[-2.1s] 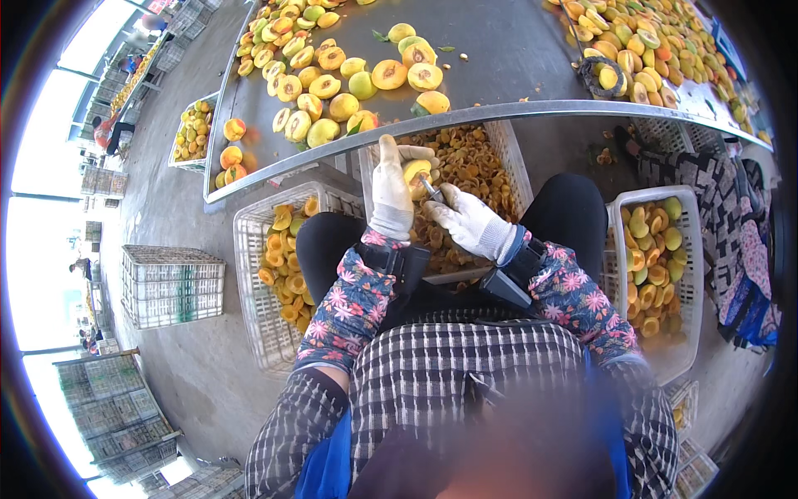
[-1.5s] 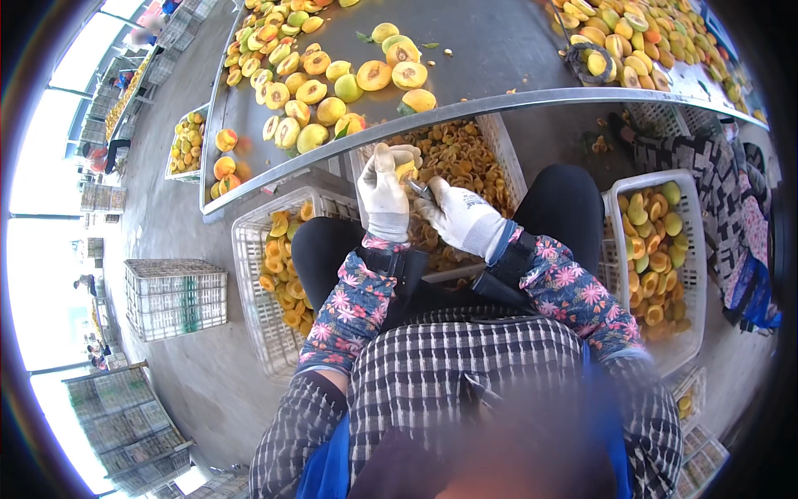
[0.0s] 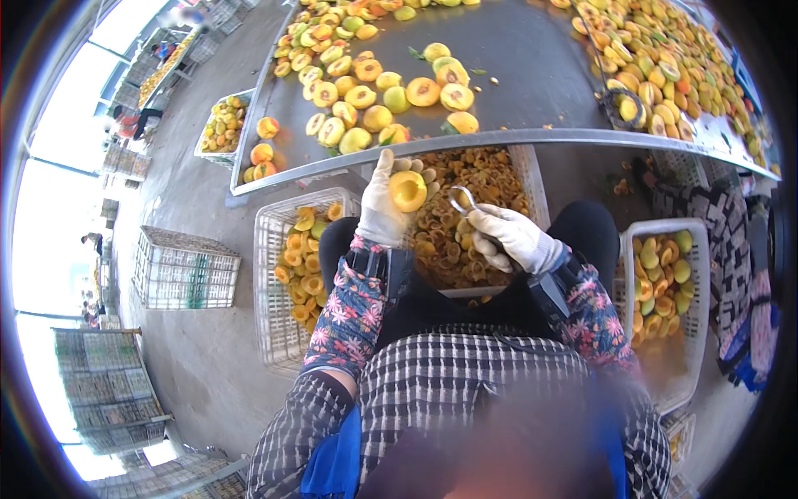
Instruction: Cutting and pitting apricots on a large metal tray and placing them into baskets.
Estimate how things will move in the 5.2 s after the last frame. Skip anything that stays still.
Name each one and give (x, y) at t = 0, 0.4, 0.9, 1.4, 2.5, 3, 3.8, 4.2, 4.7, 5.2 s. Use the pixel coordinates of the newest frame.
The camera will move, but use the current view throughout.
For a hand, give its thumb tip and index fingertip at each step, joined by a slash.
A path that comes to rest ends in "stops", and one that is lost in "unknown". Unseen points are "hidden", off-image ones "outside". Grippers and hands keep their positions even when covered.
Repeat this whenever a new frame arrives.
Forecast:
metal loop pitting tool: (469, 207) (472, 225) (467, 228) (461, 190) (462, 209) (459, 209) (466, 211) (473, 205) (479, 196) (466, 188)
apricot half: (394, 135) (394, 135) (407, 152) (420, 169) (448, 191) (446, 195) (429, 190) hidden hidden hidden
apricot half: (463, 122) (463, 122) (463, 122) (463, 122) (463, 122) (463, 122) (463, 122) (463, 122) (461, 92) (444, 173)
left hand: (381, 152)/(401, 167) (299, 174)/(299, 173) (412, 133)/(398, 119) (393, 145)/(427, 142) (421, 170)/(450, 170) (406, 165)/(445, 170) (413, 148)/(436, 165) (393, 132)/(380, 119) (467, 115)/(457, 102) (411, 144)/(444, 145)
right hand: (473, 216)/(467, 230) (482, 239)/(479, 214) (476, 242)/(480, 220) (462, 215)/(468, 193) (459, 227)/(470, 213) (457, 223)/(456, 215) (474, 213)/(464, 234) (475, 223)/(487, 219) (479, 213)/(488, 209) (467, 209)/(474, 188)

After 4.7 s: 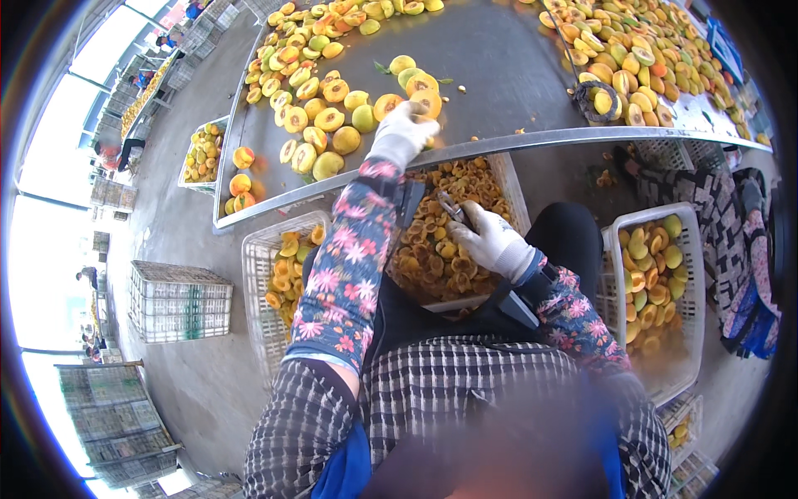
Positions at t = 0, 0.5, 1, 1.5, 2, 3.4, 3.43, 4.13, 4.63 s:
metal loop pitting tool: (453, 210) (437, 204) (439, 218) (442, 217) (440, 218) (433, 231) (432, 232) (434, 247) (448, 237)
apricot half: (425, 105) (413, 192) (423, 203) (426, 203) (421, 204) (422, 216) (421, 216) (418, 220) hidden
left hand: (434, 127)/(424, 114) (378, 165)/(412, 162) (401, 182)/(422, 176) (414, 181)/(430, 177) (363, 181)/(414, 177) (404, 181)/(431, 199) (403, 181)/(430, 199) (404, 175)/(421, 196) (285, 208)/(273, 198)
right hand: (453, 227)/(463, 220) (439, 226)/(445, 204) (445, 231)/(454, 215) (446, 234)/(454, 222) (440, 240)/(448, 233) (435, 245)/(441, 233) (434, 245)/(438, 234) (441, 237)/(436, 261) (457, 252)/(465, 242)

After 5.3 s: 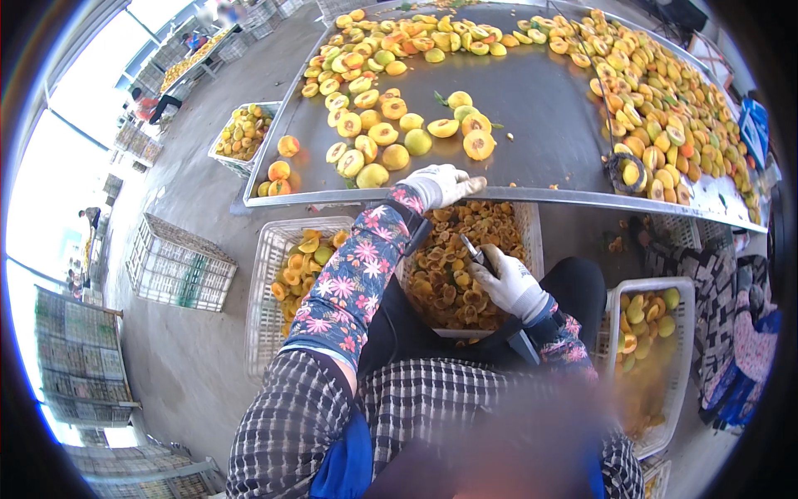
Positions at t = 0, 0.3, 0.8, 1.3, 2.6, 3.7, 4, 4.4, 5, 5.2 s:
metal loop pitting tool: (474, 252) (506, 231) (531, 216) (526, 220) (470, 253) stops
apricot half: (479, 145) (479, 145) (482, 146) (488, 188) (459, 236) (455, 241) (453, 243) (454, 242) (462, 240) (456, 243)
left hand: (485, 182)/(463, 179) (478, 187)/(466, 186) (484, 146)/(476, 126) (494, 206)/(498, 165) (437, 204)/(460, 213) (435, 208)/(456, 219) (428, 201)/(458, 214) (432, 208)/(448, 218) (429, 210)/(453, 216) (438, 209)/(455, 218)
right hand: (474, 271)/(479, 262) (501, 251)/(499, 237) (522, 230)/(516, 224) (515, 236)/(511, 231) (469, 274)/(482, 257) stops

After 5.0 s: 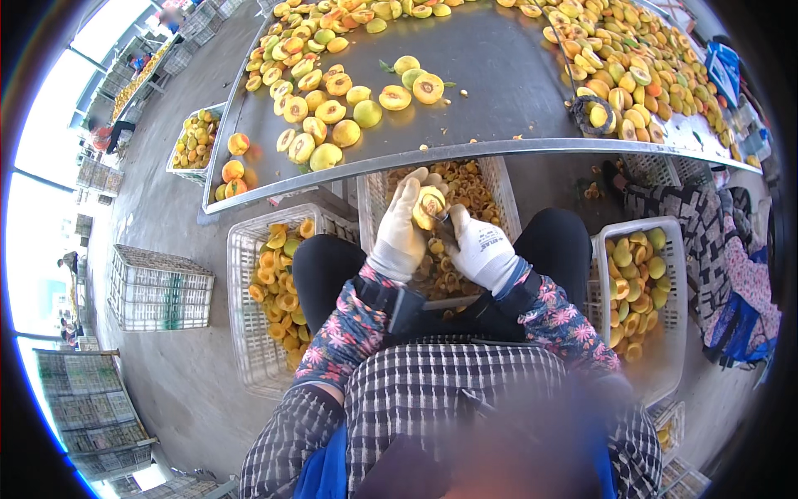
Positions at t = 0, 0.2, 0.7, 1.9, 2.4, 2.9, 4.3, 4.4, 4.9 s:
metal loop pitting tool: (443, 220) (439, 222) (441, 220) (438, 224) (435, 232) (438, 224) (446, 237) (462, 223) (455, 228)
apricot half: (429, 206) (423, 210) (427, 209) (426, 214) (429, 214) (431, 211) (427, 213) (424, 212) (286, 212)
left hand: (390, 179)/(416, 182) (399, 177)/(419, 184) (395, 186)/(415, 188) (394, 175)/(431, 190) (404, 173)/(428, 193) (391, 173)/(428, 189) (386, 172)/(427, 185) (379, 176)/(421, 182) (282, 218)/(282, 190)
right hand: (445, 239)/(454, 223) (443, 240)/(451, 220) (441, 241)/(451, 222) (434, 240)/(436, 244) (432, 247)/(429, 245) (438, 242)/(440, 239) (455, 224)/(443, 253) (476, 203)/(452, 234) (454, 239)/(460, 223)

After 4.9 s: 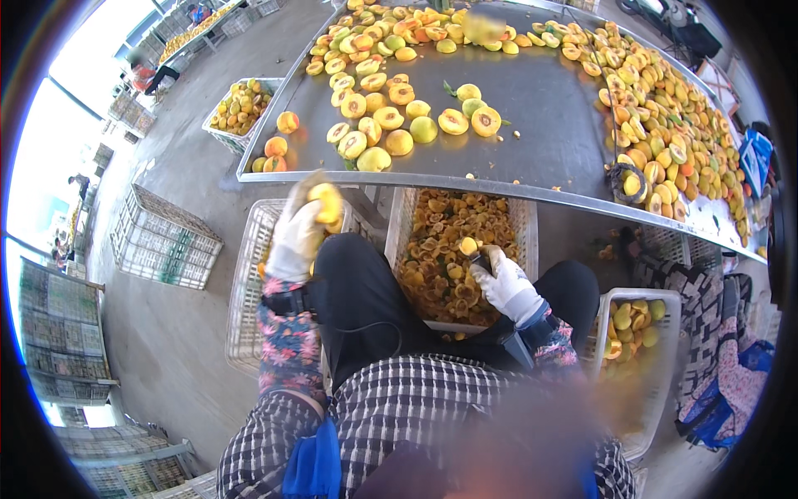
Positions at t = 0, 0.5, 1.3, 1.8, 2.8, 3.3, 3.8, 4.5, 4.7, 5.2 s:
metal loop pitting tool: (479, 258) (471, 259) (479, 233) (479, 236) (470, 232) (464, 239) (471, 246) (469, 242) stops
apricot half: (453, 122) (453, 122) (421, 104) (455, 218) (468, 216) (458, 208) hidden hidden hidden hidden
apricot half: (486, 121) (486, 121) (486, 121) (486, 121) (486, 121) (486, 121) (486, 121) (469, 137) (454, 189) (450, 224)
left hand: (320, 208)/(325, 181) (407, 136)/(397, 121) (436, 98)/(441, 95) (436, 193)/(453, 185) (461, 181)/(473, 194) (453, 180)/(462, 191) (423, 133)/(414, 109) (478, 131)/(479, 126) (439, 175)/(457, 159) (425, 193)/(462, 200)
right hand: (476, 268)/(484, 255) (471, 269)/(474, 247) (484, 253)/(490, 222) (477, 253)/(488, 236) (476, 247)/(461, 258) (476, 248)/(463, 272) (476, 272)/(469, 265) (490, 255)/(487, 259) (491, 249)/(488, 251) (471, 258)/(472, 250)

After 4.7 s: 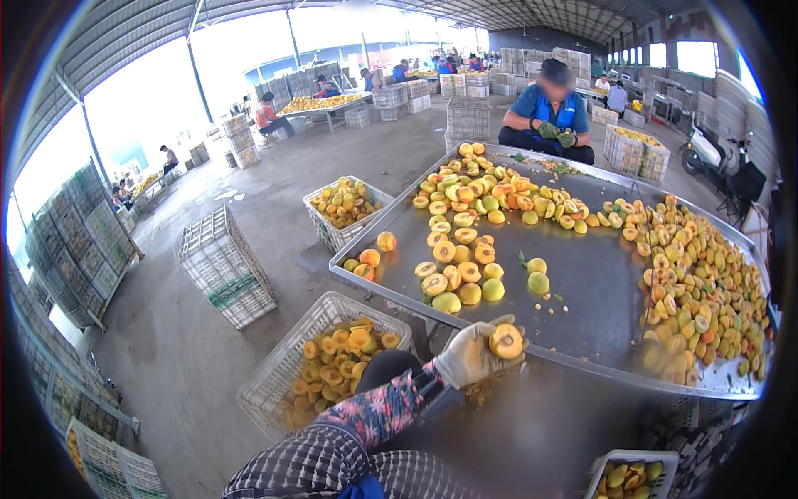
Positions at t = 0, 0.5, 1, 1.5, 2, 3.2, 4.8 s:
metal loop pitting tool: (501, 385) (501, 381) (493, 394) (499, 385) (486, 395) (497, 411) (497, 393)
apricot half: (505, 341) (493, 367) (488, 382) (498, 372) (486, 383) hidden hidden
apricot half: (469, 293) (469, 293) (469, 293) (469, 293) (469, 293) (469, 293) (496, 376)
left hand: (497, 328)/(514, 318) (482, 338)/(507, 352) (483, 348)/(503, 369) (488, 357)/(504, 356) (482, 344)/(500, 369) (409, 296)/(403, 284) (490, 345)/(504, 357)
right hand: (518, 394)/(515, 396) (499, 398)/(502, 392) (487, 405)/(498, 398) (496, 395)/(488, 403) (487, 400)/(479, 408) (493, 423)/(506, 401) (490, 410)/(504, 400)

